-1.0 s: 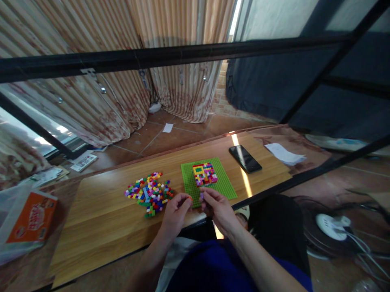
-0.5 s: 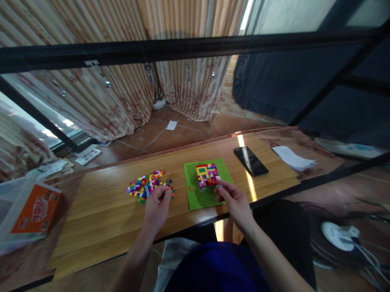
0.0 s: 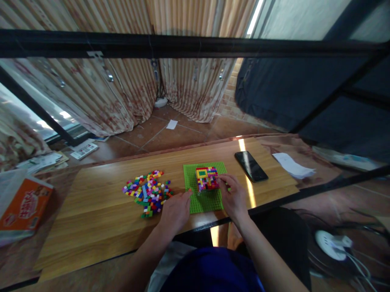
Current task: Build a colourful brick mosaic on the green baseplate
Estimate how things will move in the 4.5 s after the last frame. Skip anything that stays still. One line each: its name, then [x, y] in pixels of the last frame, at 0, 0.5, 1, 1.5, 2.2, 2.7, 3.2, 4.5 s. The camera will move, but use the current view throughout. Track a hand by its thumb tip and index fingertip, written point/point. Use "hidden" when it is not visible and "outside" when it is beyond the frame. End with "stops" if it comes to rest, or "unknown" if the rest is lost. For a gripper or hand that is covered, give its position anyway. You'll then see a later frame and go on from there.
small lilac brick: [218, 178] [208, 175] [207, 175] [207, 174] [209, 173] hidden hidden hidden
small pale pink brick: hidden hidden hidden hidden [185, 191] [204, 182] [206, 181] hidden
left hand: [189, 201]/[192, 196] [186, 199]/[189, 192] [190, 192]/[192, 189] [184, 192]/[184, 191] [187, 193]/[186, 192] [204, 184]/[208, 183] [205, 182]/[208, 181] [202, 190]/[200, 190]
right hand: [219, 179]/[215, 179] [209, 175]/[207, 177] [208, 175]/[207, 176] [208, 174]/[207, 174] [210, 174]/[209, 173] [235, 185]/[231, 184] [234, 186]/[229, 185] [221, 189]/[217, 185]

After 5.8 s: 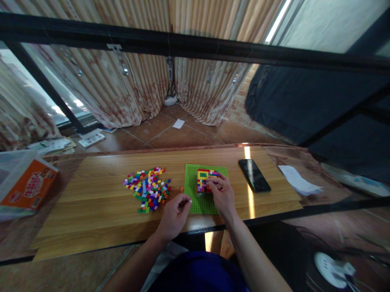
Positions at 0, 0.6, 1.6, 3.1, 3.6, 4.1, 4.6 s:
left hand: [191, 203]/[192, 204] [192, 204]/[192, 204] [201, 187]/[203, 188] [208, 189]/[209, 187] [187, 185]/[190, 178] [169, 182]/[170, 183] [170, 181]/[171, 182]
right hand: [210, 181]/[208, 181] [212, 180]/[208, 180] [222, 183]/[219, 179] [225, 190]/[222, 189] stops

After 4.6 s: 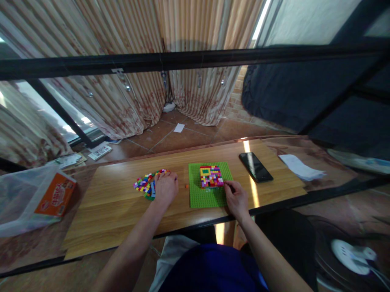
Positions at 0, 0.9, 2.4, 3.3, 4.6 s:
left hand: [176, 180]/[177, 181] [208, 177]/[208, 178] [208, 184]/[211, 180] [177, 181]/[178, 181] [204, 177]/[208, 172]

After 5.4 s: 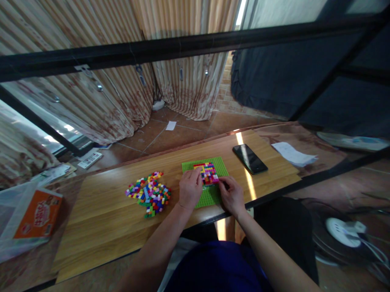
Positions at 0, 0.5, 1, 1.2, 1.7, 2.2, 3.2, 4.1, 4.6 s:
small orange brick: [178, 190] [178, 190] [178, 190] [178, 190] [186, 183] [194, 176] [203, 175] hidden hidden
left hand: [199, 176]/[203, 169] [200, 175]/[204, 171] [193, 183]/[197, 173] [172, 191]/[175, 182] [182, 187]/[184, 190] [192, 181]/[195, 177] [201, 175]/[202, 174] [188, 185]/[190, 180] [169, 191]/[171, 191]

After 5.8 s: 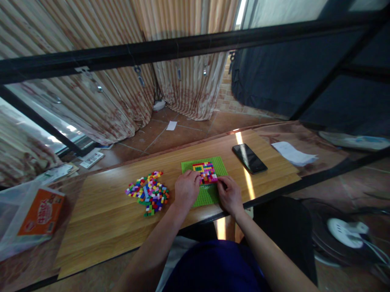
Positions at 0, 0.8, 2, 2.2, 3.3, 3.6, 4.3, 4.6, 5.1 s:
small pale blue brick: hidden hidden hidden hidden hidden [169, 190] [180, 196] [179, 195] [177, 193]
left hand: [200, 177]/[201, 178] [197, 175]/[199, 174] [163, 188]/[167, 185] [155, 193]/[159, 190] [164, 190]/[165, 191] [169, 192]/[173, 187] [182, 197]/[183, 198] [183, 194]/[183, 197] [178, 195]/[181, 196]

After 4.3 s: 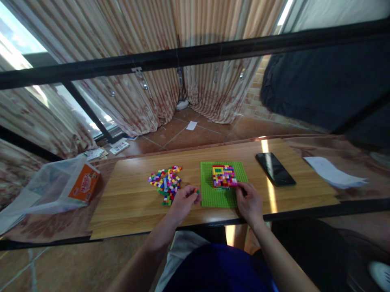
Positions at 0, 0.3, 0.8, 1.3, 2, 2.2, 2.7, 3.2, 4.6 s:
small pale blue brick: [197, 192] [196, 191] [195, 189] hidden hidden hidden [196, 185] [210, 178] [215, 174]
left hand: [200, 193]/[200, 195] [201, 191]/[200, 194] [196, 191]/[198, 192] [190, 189]/[193, 190] [187, 186]/[189, 185] [187, 187]/[188, 184] [197, 186]/[198, 185] [209, 179]/[211, 176] [215, 173]/[215, 172]

